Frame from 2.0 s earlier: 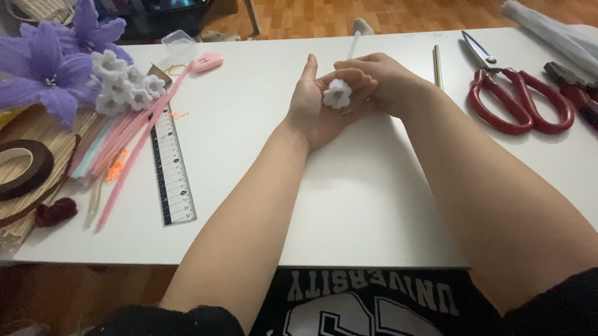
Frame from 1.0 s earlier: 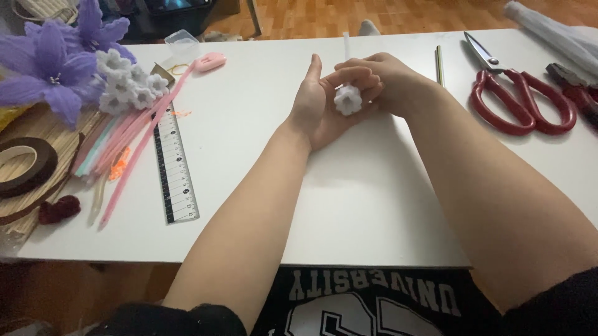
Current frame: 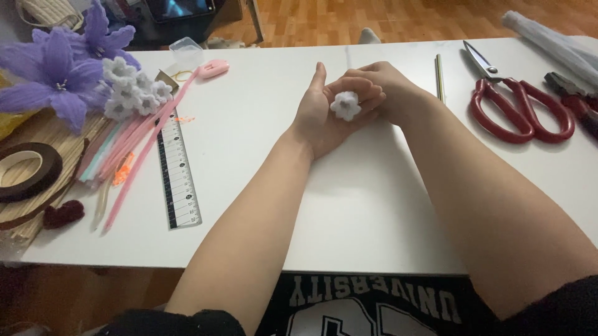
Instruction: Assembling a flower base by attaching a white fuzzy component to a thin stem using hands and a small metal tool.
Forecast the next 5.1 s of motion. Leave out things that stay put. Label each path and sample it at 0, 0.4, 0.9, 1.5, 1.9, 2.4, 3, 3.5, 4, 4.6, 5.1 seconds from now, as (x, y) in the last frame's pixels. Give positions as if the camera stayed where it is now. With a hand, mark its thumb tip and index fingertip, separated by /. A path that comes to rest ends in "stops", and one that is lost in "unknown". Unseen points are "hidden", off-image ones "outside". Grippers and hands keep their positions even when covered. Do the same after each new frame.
right hand: (345, 82)/(357, 93) (340, 81)/(345, 93) (335, 74)/(341, 98) (334, 80)/(342, 94) (340, 83)/(347, 94) (339, 82)/(349, 94) (336, 74)/(345, 100) (333, 73)/(341, 97) (334, 69)/(334, 98) (331, 68)/(338, 92) (329, 70)/(331, 92)

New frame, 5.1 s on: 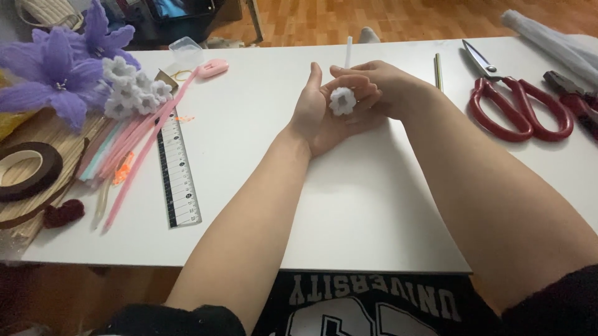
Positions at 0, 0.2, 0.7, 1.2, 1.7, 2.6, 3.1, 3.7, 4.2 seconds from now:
right hand: (328, 70)/(330, 92) (334, 58)/(337, 93) (342, 78)/(336, 88) (332, 71)/(338, 86) (332, 74)/(342, 94) (339, 82)/(349, 89) (332, 74)/(347, 94) (334, 76)/(335, 87) (330, 74)/(336, 89)

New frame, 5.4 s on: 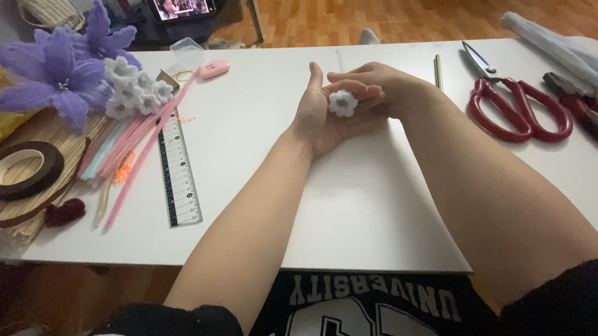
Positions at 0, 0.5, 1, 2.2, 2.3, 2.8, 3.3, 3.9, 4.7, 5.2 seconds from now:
left hand: (311, 61)/(367, 93) (314, 62)/(372, 92) (307, 68)/(363, 83) (306, 66)/(365, 79) (306, 67)/(363, 82) (307, 64)/(364, 81) (307, 67)/(364, 83) (305, 65)/(364, 80) (306, 65)/(362, 80) (306, 64)/(367, 72)
right hand: (328, 76)/(337, 95) (330, 72)/(337, 94) (346, 81)/(344, 90) (324, 80)/(332, 89) (326, 80)/(332, 90) (332, 77)/(336, 89) (324, 83)/(330, 93) (329, 78)/(331, 90) stops

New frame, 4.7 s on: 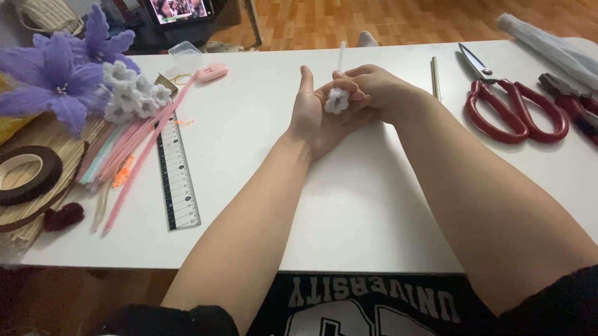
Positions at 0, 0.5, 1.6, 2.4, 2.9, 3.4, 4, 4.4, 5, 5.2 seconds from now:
left hand: (303, 69)/(358, 83) (303, 67)/(362, 75) (303, 68)/(363, 77) (305, 66)/(366, 78) (304, 67)/(362, 79) (303, 64)/(363, 80) (301, 64)/(362, 84) (300, 65)/(358, 81) (301, 65)/(355, 94) (301, 66)/(350, 93)
right hand: (329, 82)/(328, 93) (326, 78)/(328, 95) (322, 81)/(328, 93) (323, 82)/(327, 93) (317, 86)/(327, 94) (323, 83)/(328, 94) (328, 75)/(332, 101) (333, 87)/(329, 92) (322, 86)/(330, 101) (324, 74)/(331, 97)

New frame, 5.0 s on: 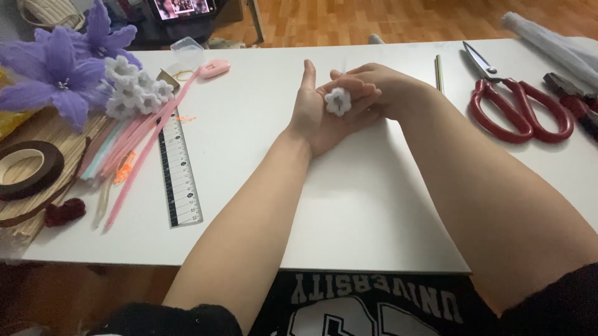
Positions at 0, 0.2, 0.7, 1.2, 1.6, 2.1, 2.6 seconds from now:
right hand: (326, 83)/(334, 99) (328, 71)/(334, 95) (328, 73)/(334, 98) (327, 73)/(337, 96) (326, 81)/(331, 93) (328, 74)/(336, 95) (337, 76)/(339, 95)

